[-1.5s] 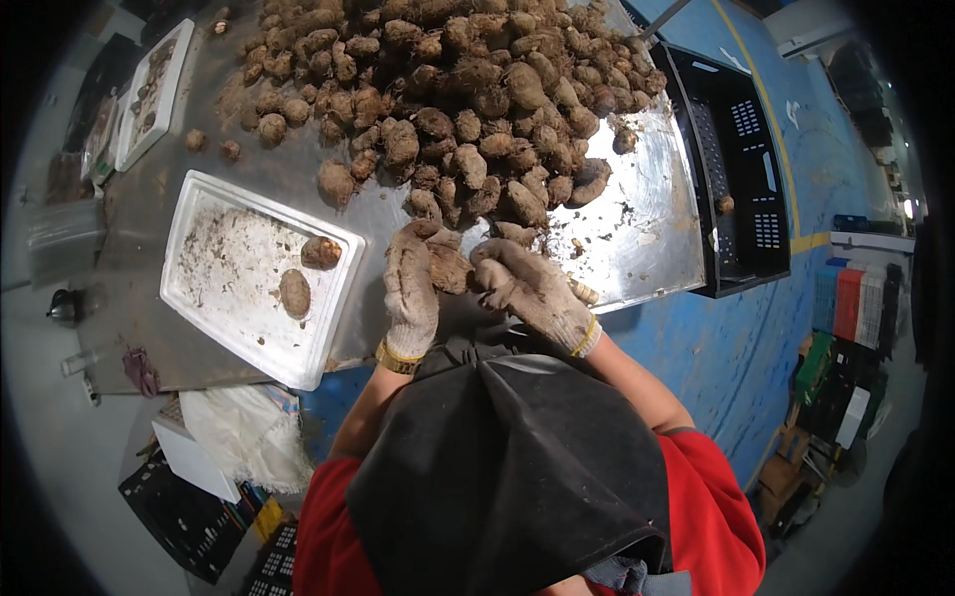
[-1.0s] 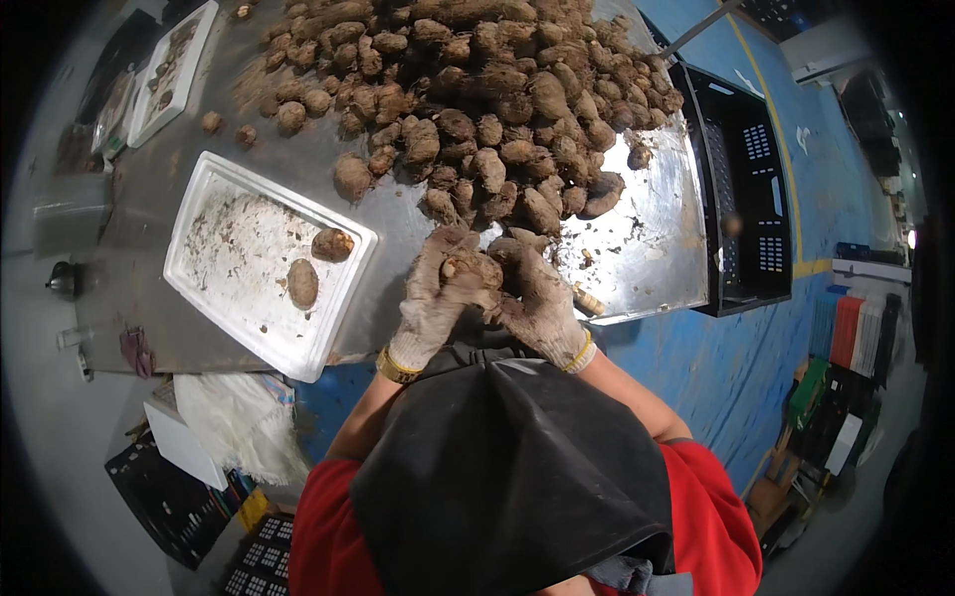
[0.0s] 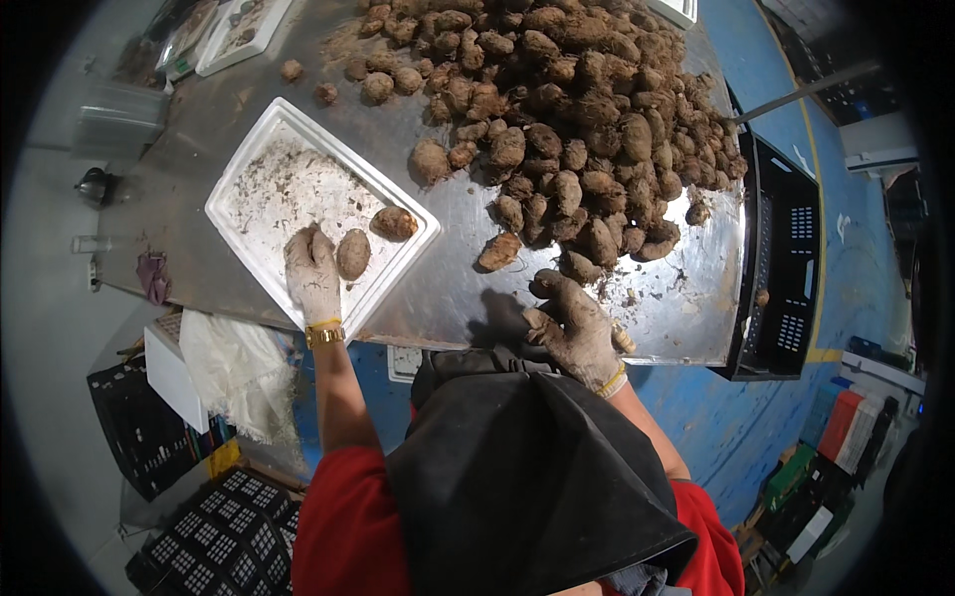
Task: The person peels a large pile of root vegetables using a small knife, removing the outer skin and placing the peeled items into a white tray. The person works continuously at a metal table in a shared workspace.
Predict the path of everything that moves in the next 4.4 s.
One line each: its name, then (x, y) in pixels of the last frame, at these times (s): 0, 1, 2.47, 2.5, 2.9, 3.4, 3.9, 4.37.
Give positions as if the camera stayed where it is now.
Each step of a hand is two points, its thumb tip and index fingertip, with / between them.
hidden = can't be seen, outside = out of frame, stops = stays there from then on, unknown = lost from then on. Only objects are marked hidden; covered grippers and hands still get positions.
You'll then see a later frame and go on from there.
round taro root with a cut end: (448, 277) (317, 260) stops
elongated taro root with a cut tip: (394, 223) (460, 245) (510, 293) (510, 292) (494, 282) (503, 273) (501, 281) (503, 300)
left hand: (320, 235)/(312, 229) (481, 256)/(452, 217) (522, 308)/(510, 266) (523, 307)/(510, 266) (490, 283)/(480, 253) (482, 300)/(477, 266) (519, 292)/(506, 257) (490, 261)/(494, 260)

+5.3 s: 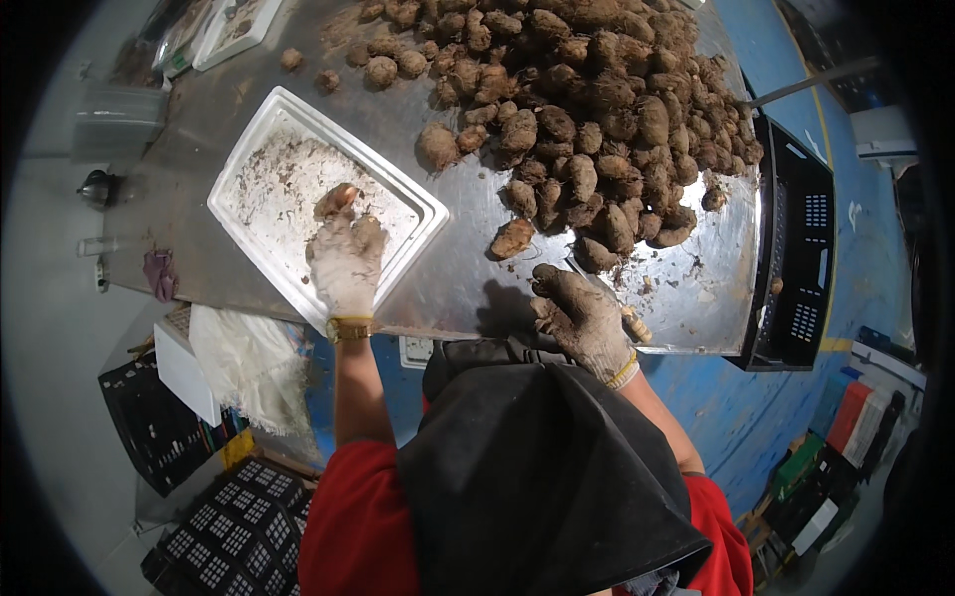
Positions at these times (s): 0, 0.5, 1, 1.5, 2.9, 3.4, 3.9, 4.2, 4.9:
oval brown taro root: hidden hidden (377, 240) (437, 255) (506, 280) (499, 290) stops
small knife with a yellowish handle: (616, 304) (616, 304) (616, 304) (616, 304) (529, 302) (566, 277) (552, 292) (597, 270) (543, 288)
left hand: (378, 231)/(349, 215) (361, 233)/(358, 211) (338, 233)/(383, 213) (397, 233)/(452, 222) (504, 289)/(494, 255) (481, 266)/(512, 268) (480, 280)/(475, 261) (492, 282)/(482, 255) (487, 266)/(517, 267)
right hand: (538, 304)/(544, 276) (533, 313)/(535, 283) (532, 317)/(534, 287) (538, 303)/(541, 277) (545, 328)/(552, 300) (575, 307)/(579, 291) (558, 318)/(568, 299) (599, 295)/(601, 284) (560, 311)/(565, 287)

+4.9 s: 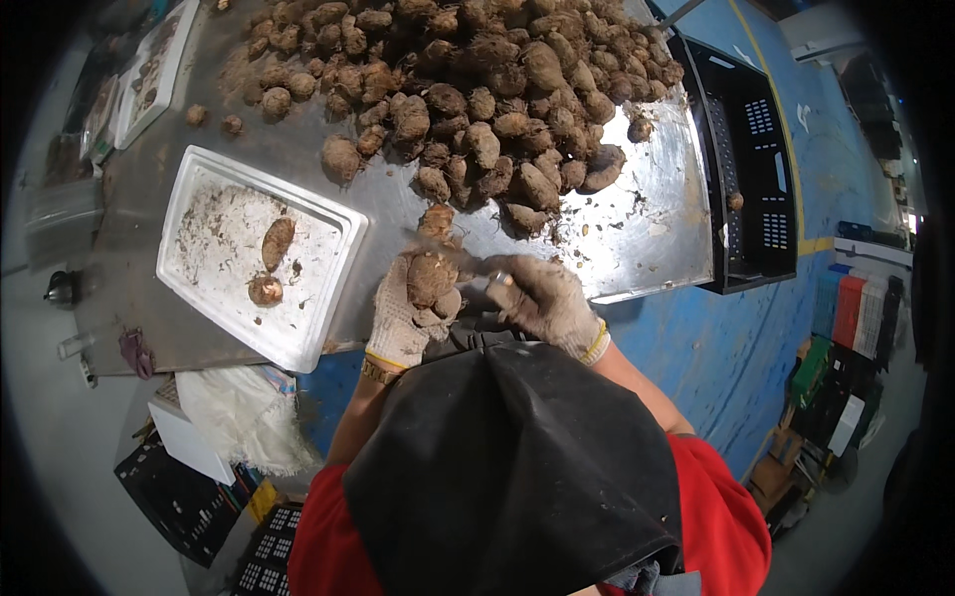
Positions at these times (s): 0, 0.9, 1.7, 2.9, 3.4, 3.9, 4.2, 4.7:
oval brown taro root: (431, 279) (437, 278) (428, 284) (289, 264) stops
hairy brown taro root: (537, 186) (537, 186) (537, 186) (537, 186) (522, 223) hidden hidden hidden
small knife with a yellowish handle: (473, 267) (498, 242) (490, 253) (510, 256) hidden hidden hidden hidden
left hand: (412, 261)/(443, 254) (432, 276)/(445, 254) (400, 270)/(411, 248) (433, 245)/(423, 227) (462, 243)/(453, 219) (476, 266)/(477, 241) (455, 263)/(453, 250) (466, 262)/(455, 249)
right hand: (496, 285)/(496, 260) (517, 268)/(519, 248) (504, 276)/(507, 259) (542, 223)/(560, 182) (523, 244)/(542, 203) (480, 288)/(489, 257) (470, 302)/(470, 265) (464, 296)/(482, 281)

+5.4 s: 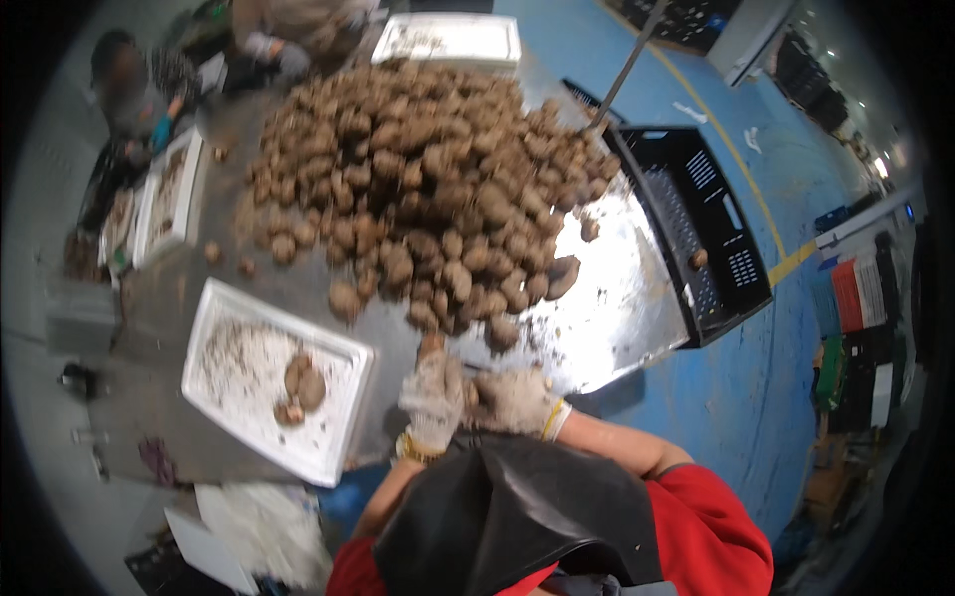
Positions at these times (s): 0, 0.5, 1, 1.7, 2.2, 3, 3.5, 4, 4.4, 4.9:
hairy brown taro root: hidden (438, 374) (435, 379) (449, 367) (458, 366) (453, 368) (454, 368) (450, 367) (463, 383) (468, 383)
small knife with a yellowish handle: hidden (474, 367) (541, 353) (566, 357) stops
left hand: (452, 383)/(449, 357) (412, 361)/(410, 350) (409, 355)/(426, 349) (435, 368)/(422, 347) (444, 355)/(435, 345) (442, 361)/(421, 349) (435, 358)/(425, 346) (431, 363)/(413, 349) (456, 362)/(444, 358) (449, 376)/(442, 350)
right hand: (463, 411)/(479, 393) (476, 389)/(490, 373) (569, 366)/(566, 350) (462, 389)/(478, 383) (471, 367)/(487, 359) (471, 389)/(483, 373) (475, 371)/(485, 364) (474, 387)/(482, 369) (462, 402)/(472, 371) (483, 396)/(483, 364)

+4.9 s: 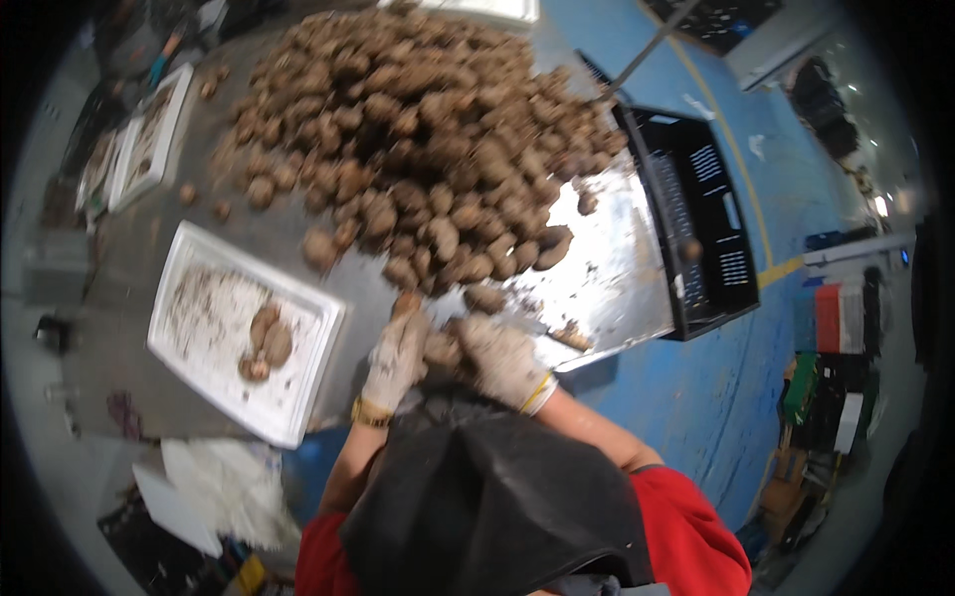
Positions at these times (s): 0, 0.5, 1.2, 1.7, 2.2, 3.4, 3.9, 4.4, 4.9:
hairy brown taro root: (442, 350) (448, 345) (451, 344) (449, 337) (452, 334) (403, 347) (426, 369) (405, 374) (420, 385)
small knife with a yellowish handle: (549, 331) (549, 331) (549, 331) (549, 331) (549, 331) (522, 355) (447, 356) (491, 326) (435, 368)
left hand: (422, 340)/(416, 312) (434, 338)/(439, 331) (466, 357)/(459, 336) (452, 338)/(441, 319) (451, 341)/(437, 335) (371, 322)/(405, 320) (437, 367)/(424, 335) (379, 340)/(410, 341) (404, 360)/(415, 346)
right hand: (456, 365)/(459, 331) (455, 366)/(457, 312) (452, 363)/(453, 315) (452, 359)/(463, 309) (459, 352)/(469, 315) (533, 365)/(539, 343) (465, 371)/(465, 346) (510, 345)/(510, 329) (454, 382)/(449, 355)

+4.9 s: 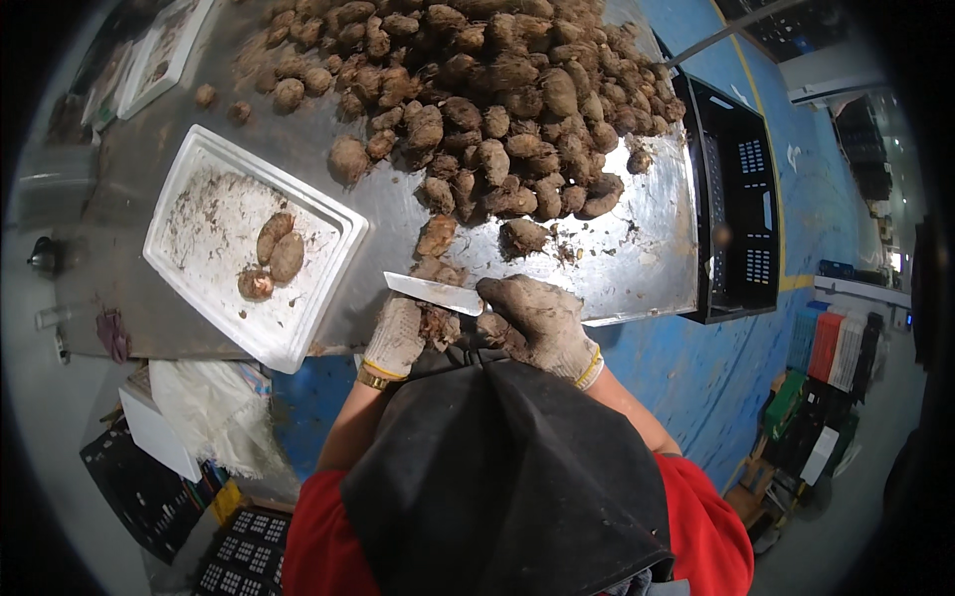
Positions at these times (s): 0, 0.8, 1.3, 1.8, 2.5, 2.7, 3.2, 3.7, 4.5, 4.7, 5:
hairy brown taro root: (439, 319) (441, 310) (434, 311) (407, 312) (424, 310) (424, 312) (399, 302) (403, 293) (703, 244) hidden hidden
small knife with a yellowish handle: (469, 302) (468, 286) (462, 287) (510, 266) (457, 294) (456, 295) (493, 276) (476, 285) (486, 289) stops
left hand: (427, 290)/(439, 276) (419, 282)/(421, 270) (417, 279)/(427, 278) (378, 276)/(398, 276) (398, 287)/(397, 281) (393, 287)/(399, 281) (361, 274)/(381, 265) (366, 269)/(394, 259) (411, 262)/(424, 246) (419, 260)/(436, 256) (415, 258)/(434, 257)
right hand: (485, 321)/(483, 290) (487, 306)/(484, 293) (478, 312)/(477, 302) (517, 283)/(515, 279) (471, 312)/(483, 302) (468, 312)/(479, 300) (502, 296)/(513, 284) (496, 304)/(507, 281) (719, 238)/(701, 233) (733, 244)/(727, 235) (555, 213)/(577, 190)

